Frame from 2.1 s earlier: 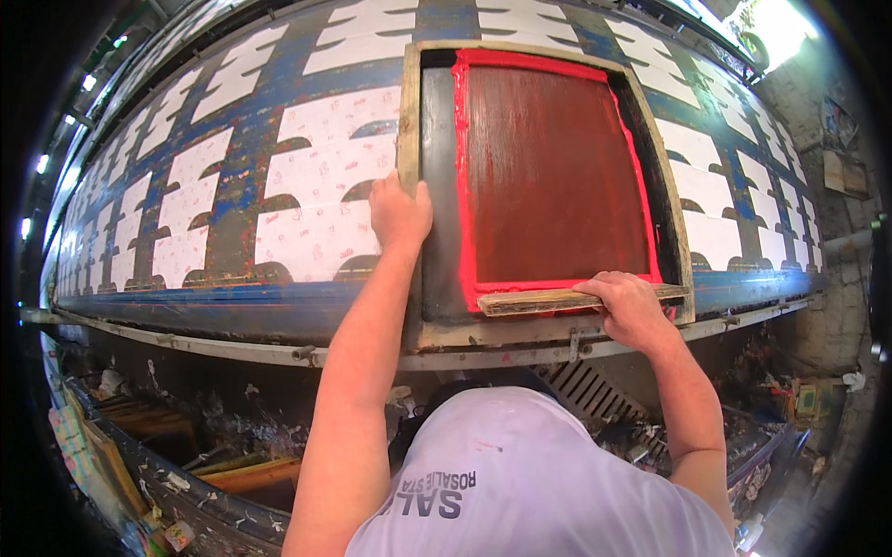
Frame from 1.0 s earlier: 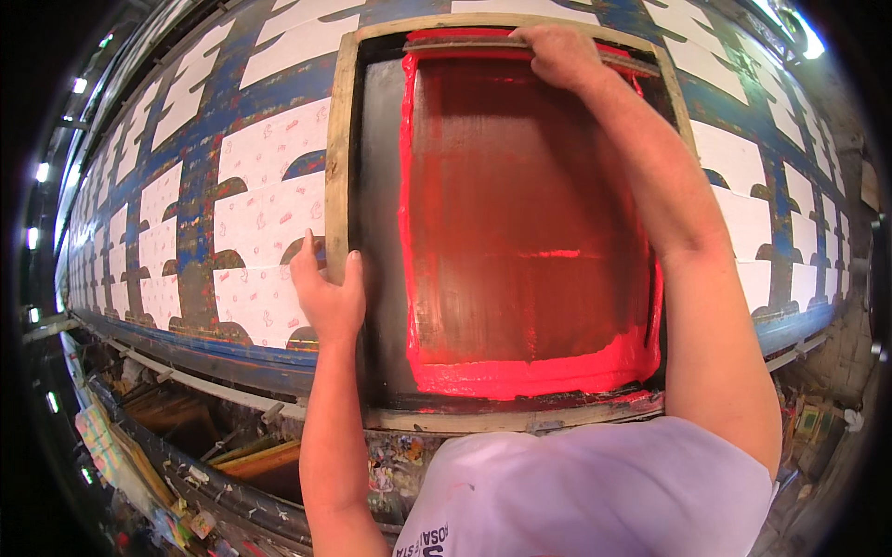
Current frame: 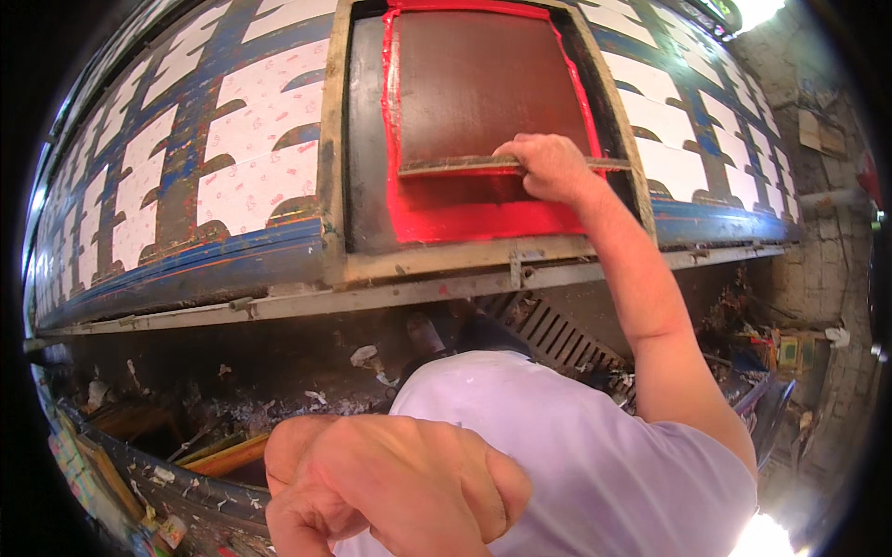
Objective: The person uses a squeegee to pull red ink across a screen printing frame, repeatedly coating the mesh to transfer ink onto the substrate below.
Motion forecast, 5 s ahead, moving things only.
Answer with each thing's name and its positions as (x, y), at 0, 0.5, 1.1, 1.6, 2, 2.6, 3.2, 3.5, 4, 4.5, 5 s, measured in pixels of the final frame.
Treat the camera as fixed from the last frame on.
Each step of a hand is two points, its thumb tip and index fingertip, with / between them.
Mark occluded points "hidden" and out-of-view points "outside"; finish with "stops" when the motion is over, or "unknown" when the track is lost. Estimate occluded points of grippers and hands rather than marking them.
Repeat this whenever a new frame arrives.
wooden screen printing frame with red ink: (471, 114) (471, 114) (503, 105) (474, 112) (487, 114) (598, 116) (612, 127) (587, 133) (621, 126) (633, 121) (622, 129)
wooden squeegee: (513, 166) (543, 258) (670, 234) (521, 237) (535, 238) (665, 228) (668, 230) (714, 227) (704, 211) (694, 206) (653, 81)
left hand: outside outside (639, 220)/(605, 254) (316, 139)/(301, 147) (315, 142)/(308, 135) (503, 109)/(488, 100) (545, 117)/(532, 111) (543, 125)/(527, 125) (568, 116)/(541, 108) (581, 114)/(553, 110) (570, 123)/(546, 116)
right hand: (524, 169)/(500, 157) (501, 265)/(507, 221) (640, 208)/(650, 182) (615, 175)/(631, 144) (633, 167)/(637, 141) (712, 177)/(712, 159) (717, 183)/(717, 167) (710, 253)/(711, 227) (697, 220)/(687, 208) (694, 218)/(686, 201) (648, 87)/(638, 75)

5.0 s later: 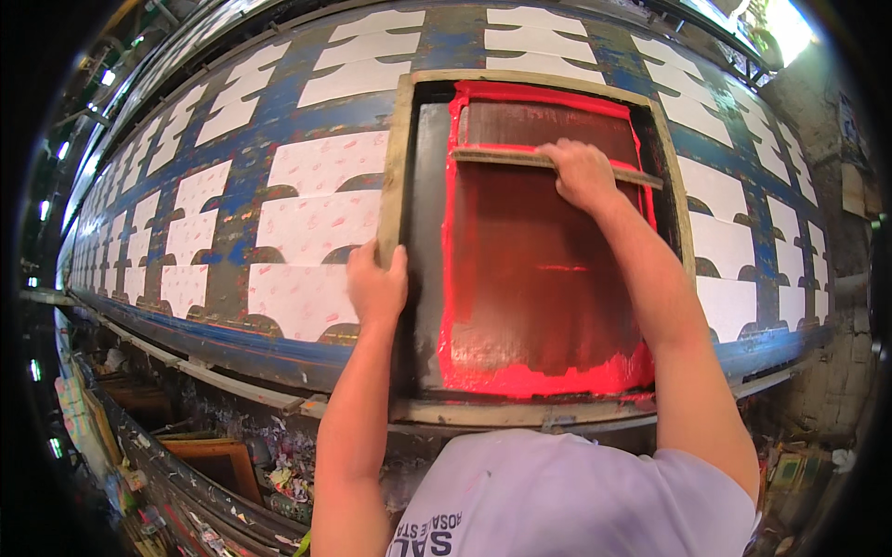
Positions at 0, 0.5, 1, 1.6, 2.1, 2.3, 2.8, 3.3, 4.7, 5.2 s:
wooden screen printing frame with red ink: (532, 230) (529, 234) (539, 237) (549, 240) (530, 224) (563, 242) (559, 240) (611, 232) (693, 246) (714, 254)
wooden squeegee: (557, 162) (552, 94) (565, 168) (562, 375) (560, 392) (560, 392) (557, 399) (613, 390) (727, 370) (732, 355)
left hand: (399, 250)/(376, 242) (389, 259)/(371, 248) (391, 245)/(369, 238) (404, 238)/(373, 242) (390, 239)/(356, 248) (386, 243)/(355, 251) (381, 255)/(356, 257) (411, 242)/(398, 245) (621, 261)/(596, 262) (642, 249)/(605, 240)
right hand: (561, 169)/(542, 154) (555, 99)/(539, 87) (570, 174)/(554, 164) (560, 379)/(551, 366) (620, 364)/(631, 343) (668, 319)/(690, 290) (673, 317)/(686, 289) (712, 304)/(720, 280) (744, 391)/(747, 376) (738, 363)/(730, 352)

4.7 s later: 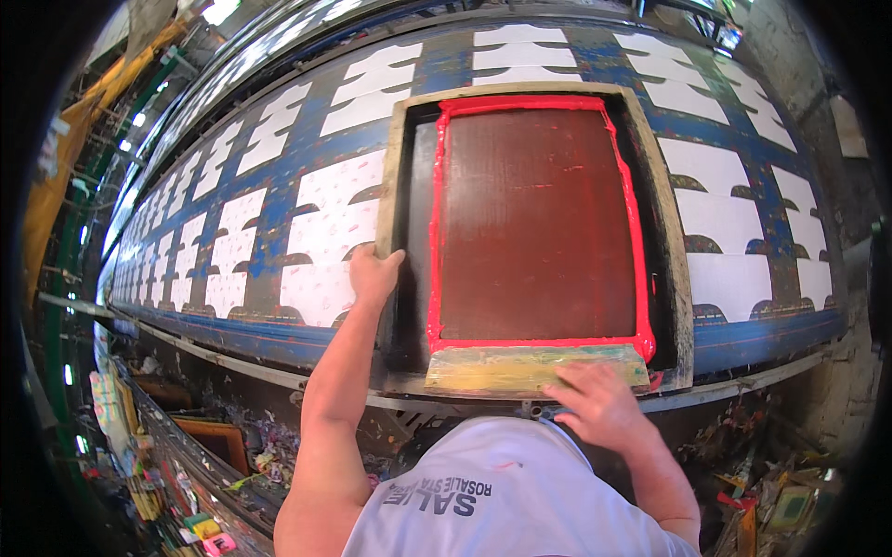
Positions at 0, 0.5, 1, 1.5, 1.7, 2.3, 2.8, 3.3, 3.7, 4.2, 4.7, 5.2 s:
wooden screen printing frame with red ink: (530, 226) (517, 226) (510, 226) (512, 226) (504, 223) (512, 223) (524, 233) (532, 228) (525, 223) (537, 227) (566, 218) (682, 217)
wooden squeegee: (537, 370) (545, 351) (534, 346) (530, 163) (529, 118) (531, 118) (547, 289) (543, 368) (540, 372) (538, 381) (563, 374) (687, 368)
left hand: (401, 253)/(383, 257) (407, 238)/(382, 236) (404, 235)/(389, 231) (401, 248)/(382, 236) (400, 249)/(381, 238) (397, 250)/(379, 240) (401, 237)/(381, 230) (400, 235)/(379, 244) (393, 241)/(368, 247) (391, 249)/(371, 251) (394, 246)/(383, 252) (529, 230)/(506, 238)
right hand: (570, 405)/(556, 382) (556, 363)/(537, 346) (550, 363)/(521, 336) (541, 166)/(519, 156) (540, 119)/(517, 111) (534, 125)/(520, 122) (547, 299)/(533, 289) (512, 398)/(524, 364) (647, 306)/(660, 279) (667, 292)/(678, 259) (694, 279)/(700, 253) (766, 287)/(768, 272)

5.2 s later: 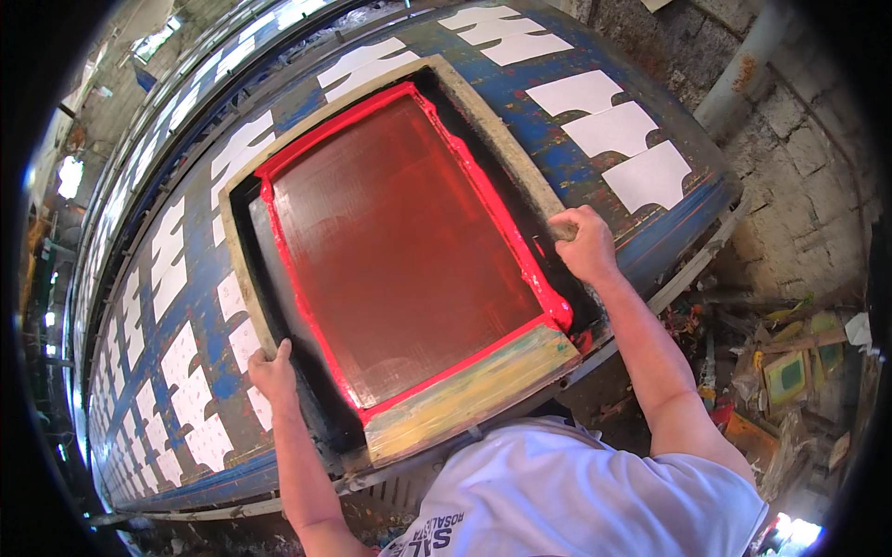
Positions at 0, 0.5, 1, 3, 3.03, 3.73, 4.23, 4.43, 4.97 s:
wooden screen printing frame with red ink: (397, 248) (447, 222) (447, 236) (424, 246) (426, 244) (450, 239) (448, 228) (445, 224) (461, 227)
wooden squeegee: (474, 395) (533, 357) (531, 355) (397, 117) (399, 114) (511, 311) (535, 350) stops
left hand: (286, 342)/(276, 356) (329, 322)/(314, 330) (346, 314)/(327, 327) (345, 315)/(325, 315) (345, 315)/(325, 315) (342, 303)/(320, 309) (339, 303)/(319, 319) (336, 307)/(318, 326) (334, 319)/(315, 333)
right hand: (561, 241)/(554, 223) (605, 215)/(599, 198) (583, 356)/(559, 338) (403, 114)/(385, 110) (403, 117)/(386, 113) (518, 313)/(502, 311) (526, 391)/(519, 352) (572, 336)/(566, 310) (599, 224)/(600, 185)

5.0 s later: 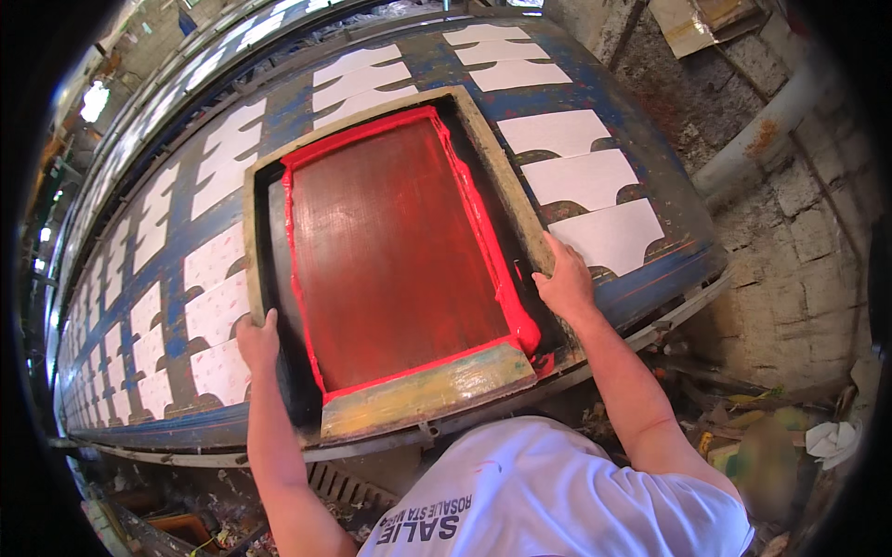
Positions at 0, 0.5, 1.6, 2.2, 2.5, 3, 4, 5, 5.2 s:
wooden screen printing frame with red ink: (393, 253) (395, 247) (573, 191) (566, 197) (570, 195) (576, 195) (567, 194) (575, 199) (581, 200)
wooden squeegee: (429, 393) (431, 396) (633, 310) (641, 303) (643, 290) (645, 297) (541, 94) (620, 227) (641, 280)
left hand: (272, 312)/(256, 320) (269, 318)/(263, 322) (461, 247)/(438, 259) (476, 242)/(444, 253) (479, 234)/(448, 236) (484, 226)/(463, 215) (474, 246)/(459, 231) (469, 230)/(441, 224) (474, 231)/(444, 234)
right hand: (537, 277)/(548, 235) (544, 270)/(543, 240) (683, 220)/(680, 205) (678, 311)/(667, 293) (667, 294)/(651, 284) (660, 301)/(639, 293) (545, 98)/(525, 94) (623, 230)/(609, 228) (640, 282)/(630, 278)

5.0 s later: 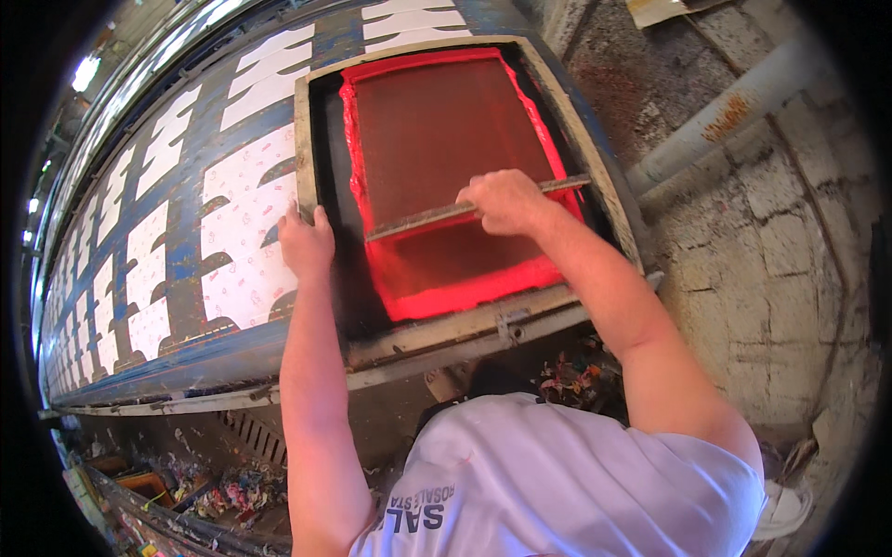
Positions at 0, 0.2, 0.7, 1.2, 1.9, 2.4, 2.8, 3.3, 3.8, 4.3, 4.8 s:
wooden screen printing frame with red ink: (446, 174) (454, 175) (444, 171) (450, 175) (457, 166) (523, 186) (547, 302) (569, 382) (609, 380) (582, 344) (558, 285)
wooden squeegee: (479, 206) (497, 271) (494, 296) (494, 300) (513, 297) (640, 306) (665, 361) (667, 352) (679, 320) (660, 277) (648, 238)
left hand: (318, 209)/(294, 204) (323, 210)/(298, 214) (320, 216)/(298, 238) (321, 221)/(297, 240) (320, 218)/(288, 241) (398, 342)/(362, 349) (480, 499)/(454, 507) (604, 536)/(593, 547) (663, 497)/(655, 510) (666, 463)/(658, 479) (664, 434)/(658, 452)
right hand: (486, 210)/(471, 207) (501, 273)/(486, 267) (549, 285)/(539, 253) (616, 186)/(605, 166) (643, 162)/(620, 148) (653, 145)/(624, 130) (646, 170)/(611, 160) (593, 200)/(558, 209) (592, 188)/(564, 208) (544, 153)/(520, 175) (514, 113)/(494, 133)

